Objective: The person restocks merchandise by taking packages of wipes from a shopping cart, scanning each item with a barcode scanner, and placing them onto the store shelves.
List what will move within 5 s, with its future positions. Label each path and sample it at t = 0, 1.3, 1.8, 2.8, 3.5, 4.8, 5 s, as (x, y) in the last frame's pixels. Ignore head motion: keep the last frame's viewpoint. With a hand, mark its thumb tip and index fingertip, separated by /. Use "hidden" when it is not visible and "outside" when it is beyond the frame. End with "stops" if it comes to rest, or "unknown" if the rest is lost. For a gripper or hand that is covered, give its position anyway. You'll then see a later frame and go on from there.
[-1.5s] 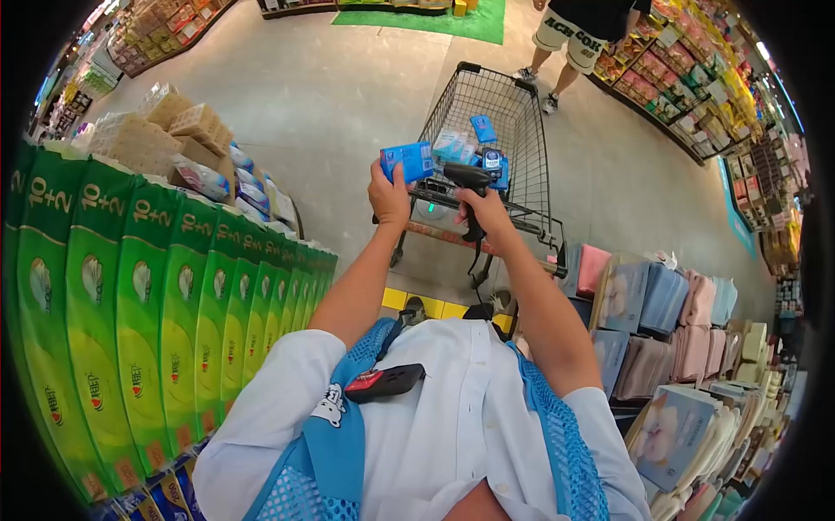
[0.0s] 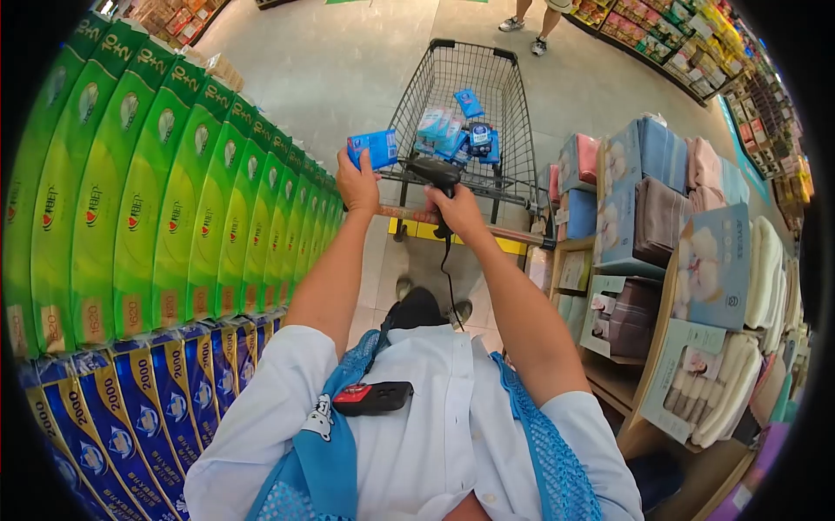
black wire shopping cart: (470, 137) (414, 331) (411, 425) (371, 511) outside outside outside
black barcode scanner: (437, 177) (400, 363) (392, 441) (368, 515) outside outside outside
bright blue wipes pack: (373, 148) (343, 333) (340, 415) (327, 500) outside outside outside
left hand: (365, 148)/(354, 149) (331, 335)/(323, 322) (328, 419)/(317, 406) (319, 502)/(313, 492) outside outside outside
right hand: (427, 190)/(434, 200) (391, 373)/(396, 372) (384, 450)/(391, 445) (362, 520)/(369, 513) outside outside outside

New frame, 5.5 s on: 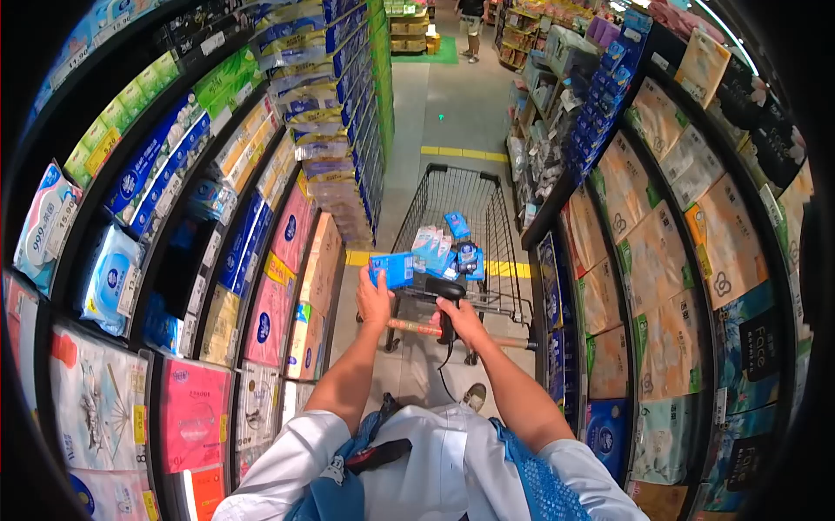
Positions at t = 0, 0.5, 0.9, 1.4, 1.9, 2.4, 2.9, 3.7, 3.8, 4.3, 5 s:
black wire shopping cart: (461, 253) (461, 261) (460, 262) (451, 263) (444, 272) (451, 272) (460, 271) (472, 268) (473, 264) (450, 264) (424, 253)
bright blue wipes pack: (391, 271) (398, 275) (398, 277) (397, 278) (398, 280) (398, 282) (398, 282) (391, 280) (390, 280) (398, 280) (337, 257)
left hand: (383, 270)/(373, 265) (389, 276)/(379, 273) (390, 276)/(380, 272) (388, 277)/(379, 273) (390, 281)/(379, 276) (390, 281)/(379, 277) (389, 281)/(378, 277) (381, 284)/(372, 282) (381, 279)/(370, 277) (387, 284)/(375, 278) (328, 266)/(328, 261)

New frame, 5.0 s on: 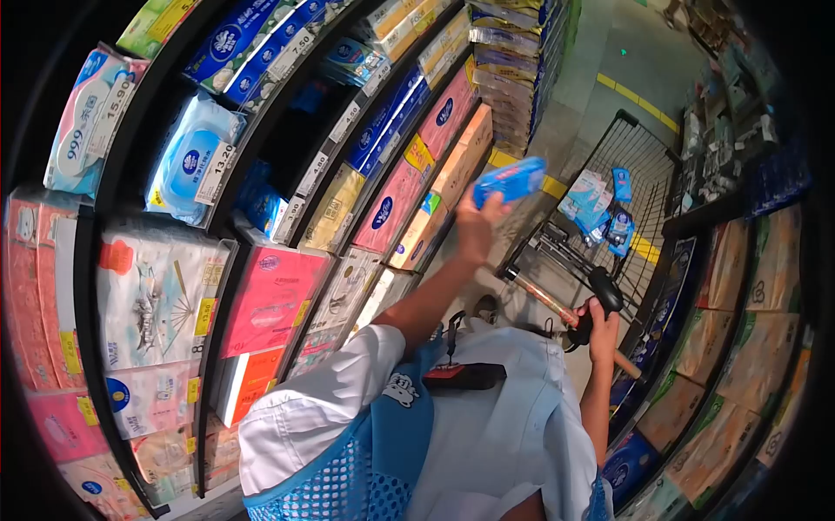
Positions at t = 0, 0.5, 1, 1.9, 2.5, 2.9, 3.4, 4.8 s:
bright blue wipes pack: (509, 182) (336, 137) (313, 134) (319, 107) (313, 97) (325, 98) (328, 106) (324, 92)
left hand: (496, 190)/(495, 182) (334, 160)/(326, 139) (310, 153)/(305, 132) (333, 121)/(311, 126) (291, 110)/(274, 110) (305, 96)/(279, 85) (315, 112)/(305, 112) (290, 101)/(287, 94)

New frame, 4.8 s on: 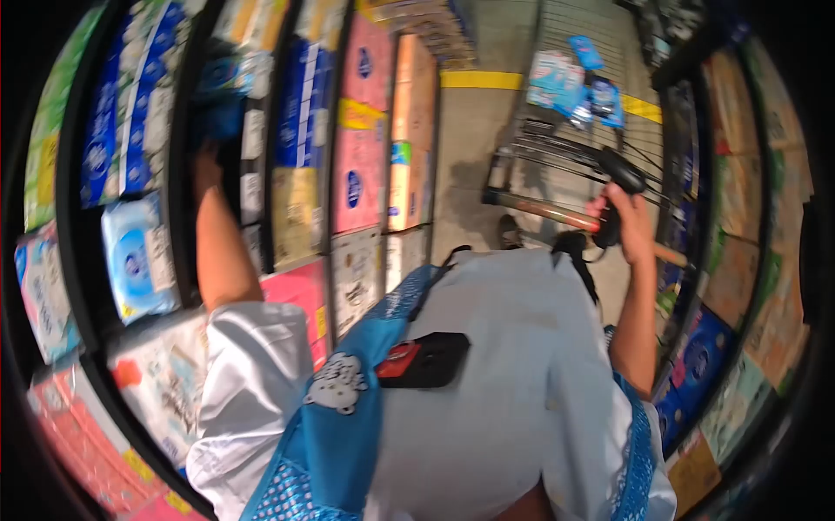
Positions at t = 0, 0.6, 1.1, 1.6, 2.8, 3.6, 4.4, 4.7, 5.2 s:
black wire shopping cart: (584, 111) (620, 113) (621, 104) (651, 107) (669, 83) (646, 67) (636, 75) (643, 77) (657, 76)
black barcode scanner: (620, 176) (640, 189) (700, 209) (705, 211) (697, 206) (695, 228) (693, 231) (691, 232) (693, 221)
bright blue wipes packs: (586, 52) (586, 52) (586, 52) (586, 52) (586, 52) (587, 55) (586, 59) (592, 59) (616, 113)
left hand: (210, 141)/(206, 137) (467, 123)/(474, 119) (540, 193)/(544, 185) (609, 141)/(612, 134) (735, 223)/(737, 215) (607, 67)/(594, 62) (593, 66)/(573, 61) (597, 66)/(591, 61) (620, 113)/(614, 114)
right hand: (610, 186)/(603, 191) (630, 197)/(620, 198) (692, 208)/(681, 209) (694, 211)/(686, 213) (692, 216)/(692, 209) (688, 230)/(690, 223) (687, 232)/(689, 231) (686, 233)/(687, 232) (689, 225)/(690, 223)

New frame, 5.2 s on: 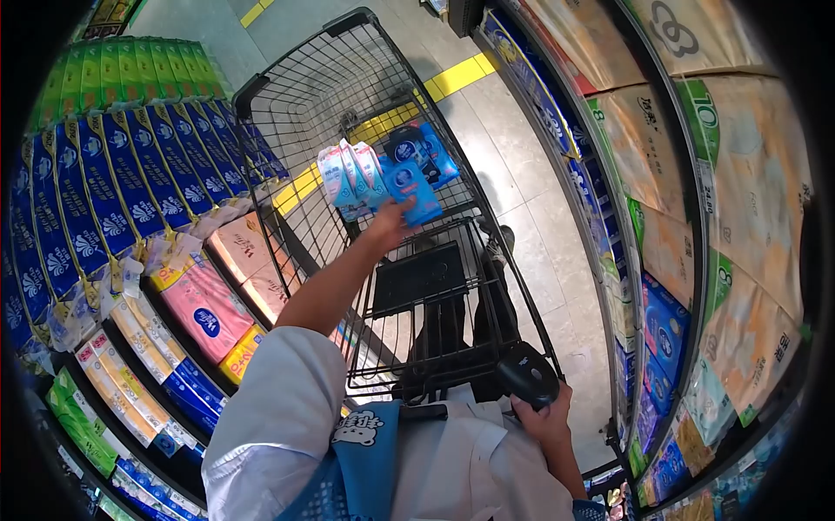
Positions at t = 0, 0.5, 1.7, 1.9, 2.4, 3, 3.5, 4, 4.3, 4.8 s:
black wire shopping cart: (385, 202) (390, 198) (398, 199) (402, 197) (394, 200) (394, 213) stops
black barcode scanner: (527, 375) (532, 377) (531, 373) (532, 374) (536, 369) (526, 410) (443, 513) (411, 493) (397, 494) (391, 501)
bright blue wipes packs: (411, 193) (410, 149) (439, 152) (441, 156) (389, 218) (298, 469) (356, 471) (341, 452) (331, 455) (325, 447)
left hand: (413, 195)/(411, 192) (415, 150)/(415, 148) (444, 162)/(432, 157) (445, 166)/(441, 159) (378, 232)/(397, 186) (272, 455)/(310, 468) (333, 464)/(376, 464) (326, 449)/(346, 445) (309, 455)/(333, 444) (311, 440)/(339, 438)
right hand: (513, 399)/(521, 381) (515, 398)/(524, 380) (514, 395)/(523, 379) (514, 393)/(525, 378) (519, 391)/(521, 380) (514, 427)/(511, 412) (453, 520)/(447, 508) (425, 500)/(417, 489) (408, 500)/(396, 490) (402, 506)/(385, 496)

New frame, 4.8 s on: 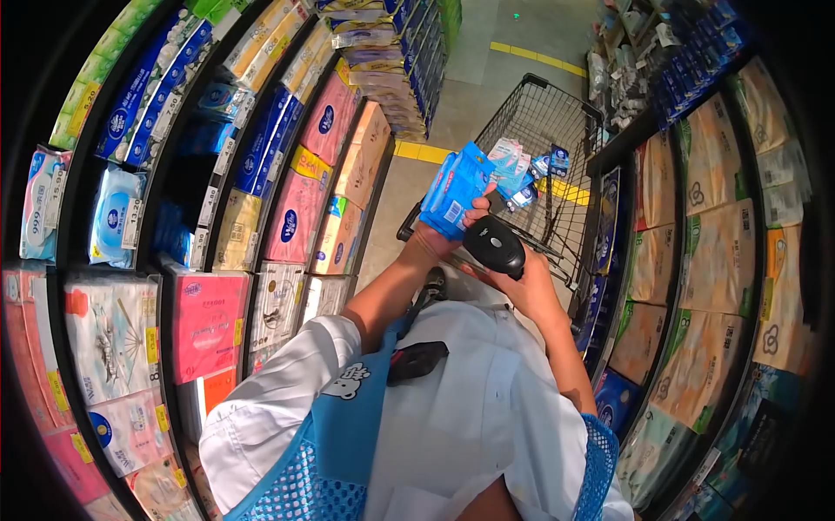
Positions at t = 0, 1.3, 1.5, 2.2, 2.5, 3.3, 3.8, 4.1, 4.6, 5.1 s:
black barcode scanner: (494, 247) (491, 266) (493, 258) (527, 251) (528, 251) (534, 250) (541, 256) (549, 256) (582, 266) (576, 282)
bright blue wipes packs: (455, 191) (433, 191) (397, 178) (207, 141) (220, 133) (219, 132) stops
left hand: (456, 177)/(494, 186) (428, 176)/(464, 180) (375, 167)/(404, 163) (191, 144)/(201, 146) (194, 139)/(205, 141) (214, 149)/(211, 150) (209, 153)/(198, 153) (344, 160)/(351, 155) (497, 192)/(498, 190) (494, 171)/(491, 179)
right hand: (486, 270)/(492, 241) (487, 288)/(488, 265) (484, 280)/(486, 265) (517, 258)/(516, 261) (518, 257)/(517, 262) (524, 256)/(523, 261) (530, 261)/(529, 262) (536, 262)/(534, 263) (567, 269)/(567, 269) (559, 285)/(562, 280)

